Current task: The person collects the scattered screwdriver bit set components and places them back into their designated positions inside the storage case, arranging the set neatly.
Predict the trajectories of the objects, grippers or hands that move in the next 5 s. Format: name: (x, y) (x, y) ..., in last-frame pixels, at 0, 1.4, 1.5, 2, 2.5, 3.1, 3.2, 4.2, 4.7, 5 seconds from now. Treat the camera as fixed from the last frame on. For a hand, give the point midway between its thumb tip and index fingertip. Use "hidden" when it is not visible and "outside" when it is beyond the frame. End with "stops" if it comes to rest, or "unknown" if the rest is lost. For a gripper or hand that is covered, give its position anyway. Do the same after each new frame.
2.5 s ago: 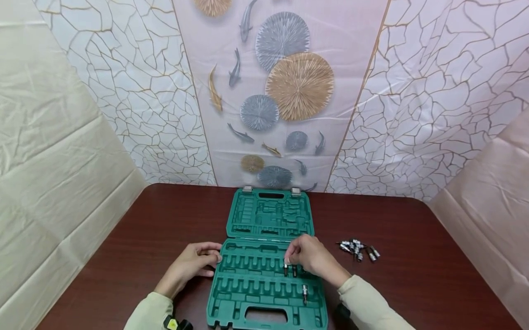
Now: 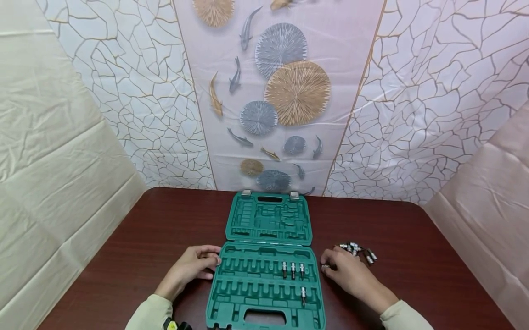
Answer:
chrome socket with dark bit: hidden (326, 268) (325, 268) (316, 272) (302, 283) (293, 290) (293, 291) stops
right hand: (326, 266) (328, 267) (327, 268) (319, 271) (304, 279) (297, 286) (296, 287) (299, 285) (299, 287) (299, 281)

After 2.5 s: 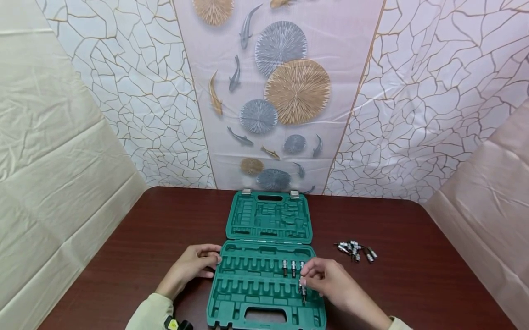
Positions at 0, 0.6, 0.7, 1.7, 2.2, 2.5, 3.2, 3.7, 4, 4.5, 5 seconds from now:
chrome socket with dark bit: (303, 281) (294, 288) (293, 289) stops
right hand: (305, 277) (298, 285) (297, 285) (299, 284) (299, 285) (300, 279) (338, 247) (346, 245) (346, 247) (340, 248) (338, 246)

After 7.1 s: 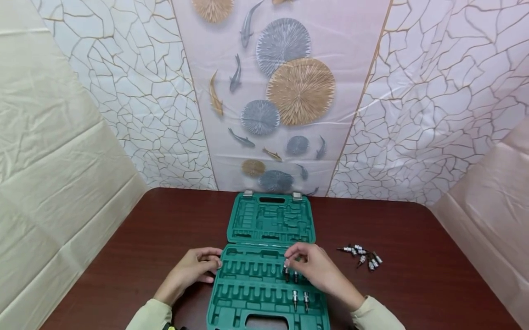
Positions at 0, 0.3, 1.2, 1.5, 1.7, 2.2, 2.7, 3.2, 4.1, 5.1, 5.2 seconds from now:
chrome socket with dark bit: (287, 263) (282, 267) (278, 271) stops
chrome socket with dark bit: (361, 260) (361, 260) (361, 260) (361, 260) (361, 260) (361, 260) (361, 260) (361, 260) hidden (350, 250) (349, 250)
right hand: (290, 258) (286, 263) (283, 266) (284, 264) (286, 260) (312, 243) (346, 240) (369, 251) (366, 256) (354, 249) (352, 249)

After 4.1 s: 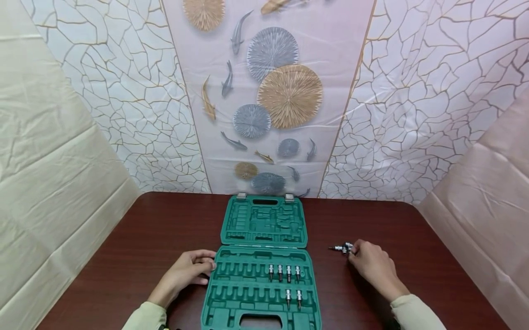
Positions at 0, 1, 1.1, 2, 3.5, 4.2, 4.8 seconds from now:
chrome socket with dark bit: hidden (340, 248) (339, 248) (307, 269) (278, 295) stops
right hand: (356, 254) (344, 247) (342, 246) (308, 264) (282, 288) (284, 286) (287, 278)

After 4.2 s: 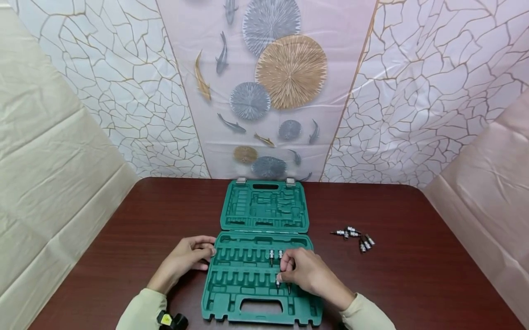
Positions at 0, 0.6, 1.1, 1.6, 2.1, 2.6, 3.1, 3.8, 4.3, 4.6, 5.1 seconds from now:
chrome socket with dark bit: (346, 234) (346, 234) (346, 234) hidden hidden hidden hidden (335, 228) (322, 236) (311, 246) (298, 255)
right hand: (284, 274) (288, 267) (311, 244) (341, 232) (349, 233) (346, 235) (347, 231) (338, 225) (325, 233) (315, 241) (300, 250)

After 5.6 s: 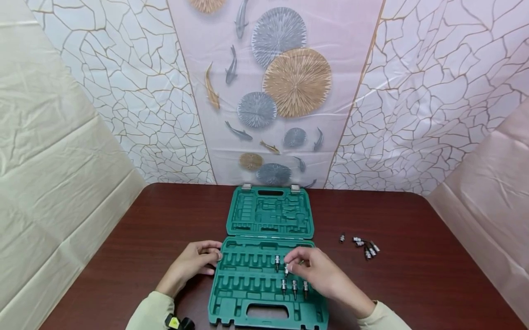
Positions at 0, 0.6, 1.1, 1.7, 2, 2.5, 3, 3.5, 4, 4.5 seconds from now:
chrome socket with dark bit: (287, 270) (276, 281) (273, 285) stops
right hand: (291, 263) (279, 276) (276, 280) (280, 274) (287, 264) (313, 247) (334, 239) (346, 238) stops

